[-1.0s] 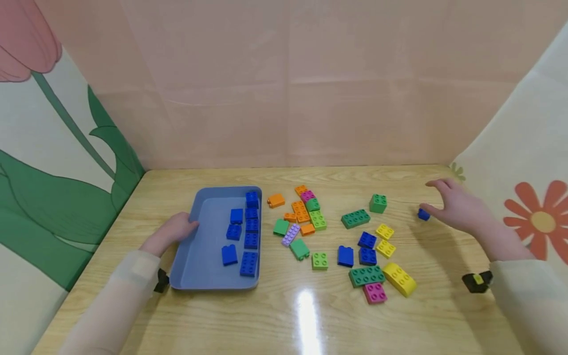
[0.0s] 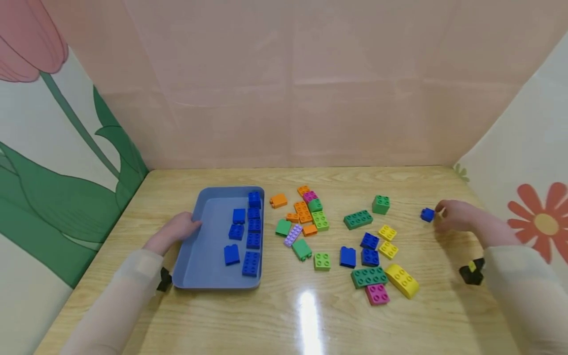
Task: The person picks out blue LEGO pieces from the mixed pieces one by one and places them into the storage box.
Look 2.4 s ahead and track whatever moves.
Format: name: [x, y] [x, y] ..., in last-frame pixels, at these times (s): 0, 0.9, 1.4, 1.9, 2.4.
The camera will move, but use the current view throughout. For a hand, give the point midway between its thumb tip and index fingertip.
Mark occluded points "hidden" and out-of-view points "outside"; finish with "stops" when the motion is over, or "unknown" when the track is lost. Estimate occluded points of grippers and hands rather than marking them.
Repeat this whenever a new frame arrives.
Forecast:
small narrow blue brick: [428, 214] [427, 213] [427, 213] [429, 201] hidden

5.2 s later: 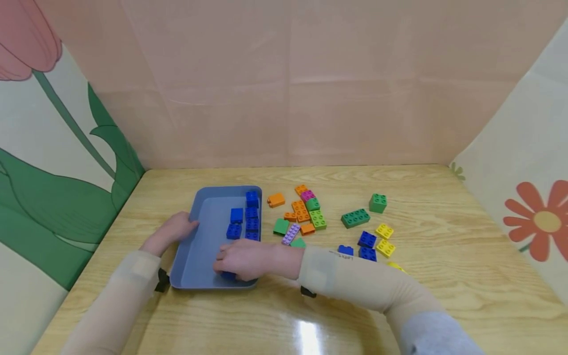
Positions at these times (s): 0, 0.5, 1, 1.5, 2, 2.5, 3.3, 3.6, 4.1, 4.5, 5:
square blue brick: [367, 240] [367, 240] [367, 240] [367, 240] [367, 240] [367, 240] [367, 237] [368, 236] [361, 226] [340, 217] hidden
right hand: [241, 275] [243, 265] [277, 233] [326, 211] [362, 220] [376, 235] [377, 240] [377, 238] [372, 230] [350, 221] unknown

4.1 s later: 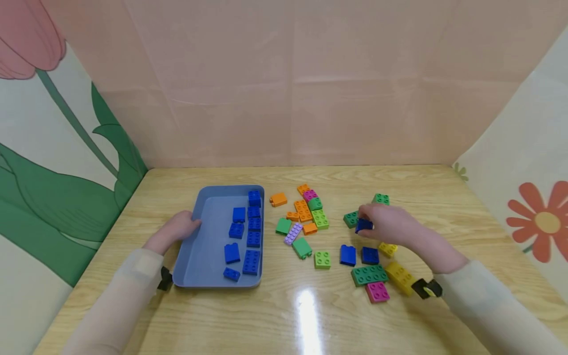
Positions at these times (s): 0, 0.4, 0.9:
square blue brick: [364, 226] [343, 217] hidden
right hand: [375, 229] [353, 220] unknown

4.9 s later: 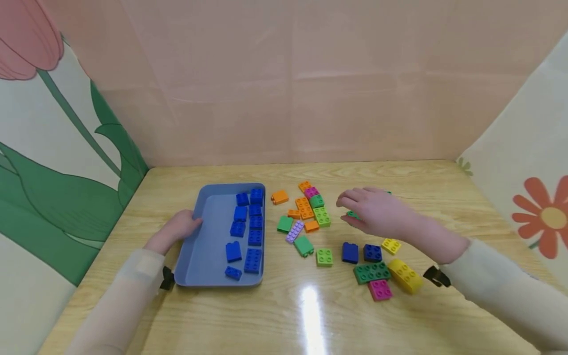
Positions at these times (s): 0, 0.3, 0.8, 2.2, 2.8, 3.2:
tall flat blue brick: [351, 252] [351, 252] [350, 253] [331, 232] [281, 222] hidden
right hand: [353, 216] [358, 237] [357, 252] [339, 233] [290, 223] unknown

